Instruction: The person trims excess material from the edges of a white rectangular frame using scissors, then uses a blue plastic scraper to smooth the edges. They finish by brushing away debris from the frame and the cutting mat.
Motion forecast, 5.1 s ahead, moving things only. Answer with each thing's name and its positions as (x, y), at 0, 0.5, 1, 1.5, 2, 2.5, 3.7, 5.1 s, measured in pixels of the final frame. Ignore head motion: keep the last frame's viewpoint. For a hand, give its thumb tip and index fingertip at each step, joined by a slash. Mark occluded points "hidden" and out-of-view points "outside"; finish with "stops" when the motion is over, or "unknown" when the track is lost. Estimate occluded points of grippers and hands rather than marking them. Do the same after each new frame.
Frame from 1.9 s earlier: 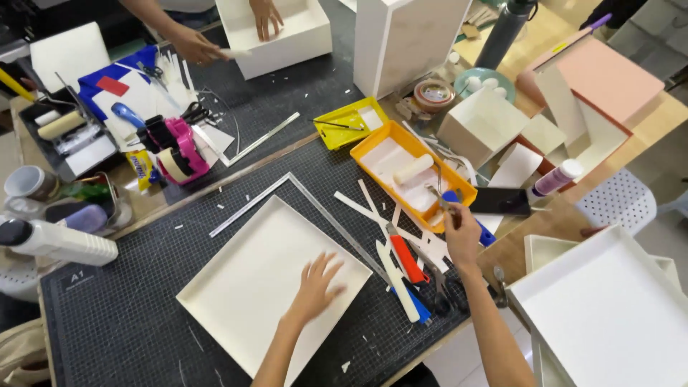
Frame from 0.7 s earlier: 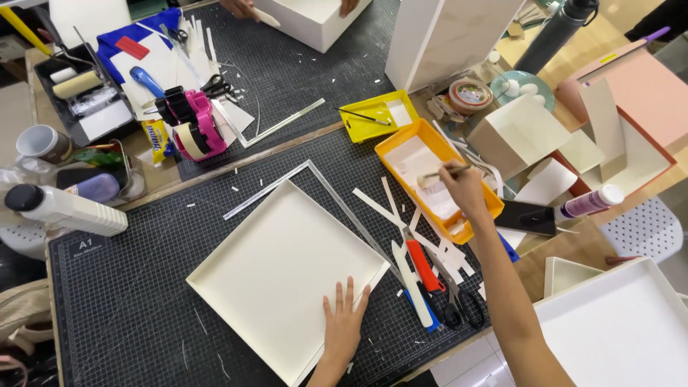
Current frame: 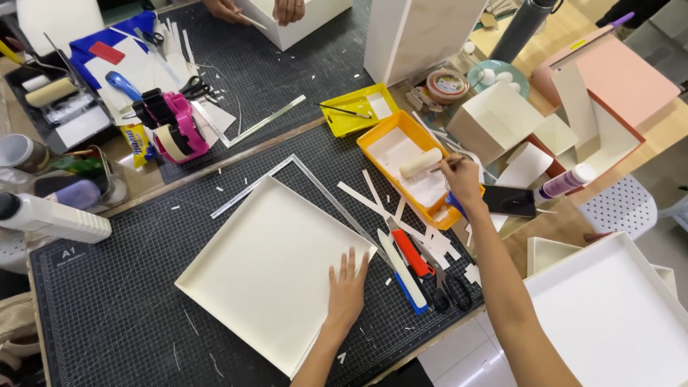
thin wooden-handled glue brush: (448, 164) (456, 181) (413, 247) (363, 328) (359, 339) (372, 289) (373, 314) (356, 340)
left hand: (349, 286)/(365, 254) (289, 366)/(297, 349) (324, 351)/(331, 333) (325, 354)/(300, 327) stops
right hand: (442, 163)/(440, 169) (450, 178)/(449, 191) (399, 239)/(405, 245) (335, 339)/(336, 336) (335, 341)/(336, 342) (355, 291)/(354, 293) (344, 322)/(344, 325) (336, 343)/(336, 347)

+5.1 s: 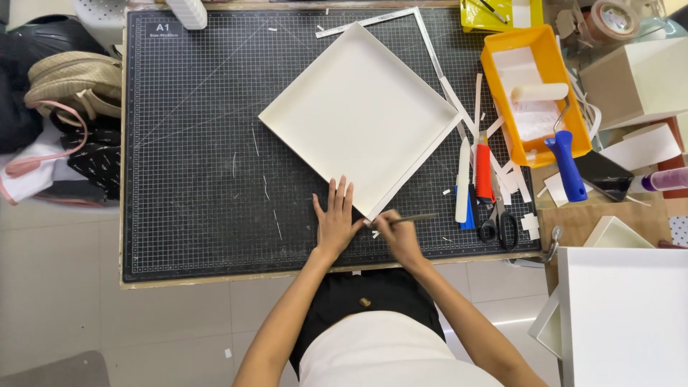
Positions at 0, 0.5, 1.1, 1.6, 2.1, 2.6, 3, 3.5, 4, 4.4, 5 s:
thin wooden-handled glue brush: (403, 219) (449, 202) (456, 169) (442, 175) (465, 171) (499, 160) (480, 156) (485, 149) (495, 146) (507, 142) (485, 148)
left hand: (370, 220)/(353, 185) (361, 225)/(348, 189) (402, 195)/(393, 165) (400, 193)/(394, 163) (394, 192)/(397, 149) (413, 197)/(408, 148) (436, 163)/(424, 139) (446, 155)/(426, 143) (451, 153)/(427, 147) (454, 152)/(428, 145) (436, 166)/(426, 137)
right hand: (383, 214)/(381, 218) (422, 193)/(416, 200) (441, 161)/(439, 162) (429, 171)/(426, 177) (438, 164)/(432, 173) (473, 149)/(465, 153) (465, 151)/(464, 153) (470, 139)/(467, 142) (479, 135)/(473, 143) (488, 133)/(479, 143) (469, 139)/(463, 146)

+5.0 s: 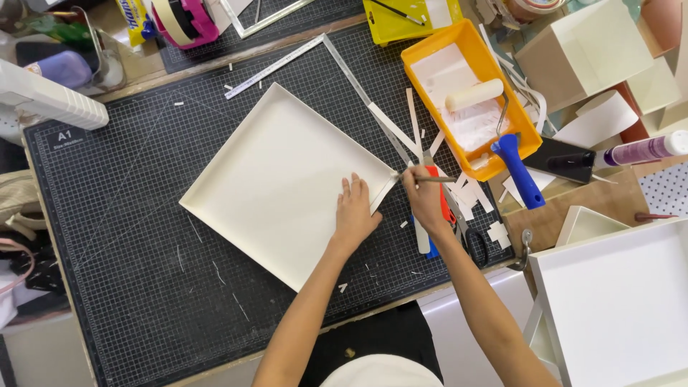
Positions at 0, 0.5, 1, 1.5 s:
thin wooden-handled glue brush: (426, 178) (399, 210) (373, 249) (348, 285)
left hand: (379, 214)/(363, 183) (323, 179)/(353, 184) (305, 247)/(318, 218) (304, 244)/(314, 215)
right hand: (407, 173)/(403, 181) (380, 208)/(379, 216) (355, 244)/(355, 248) (327, 288)/(329, 291)

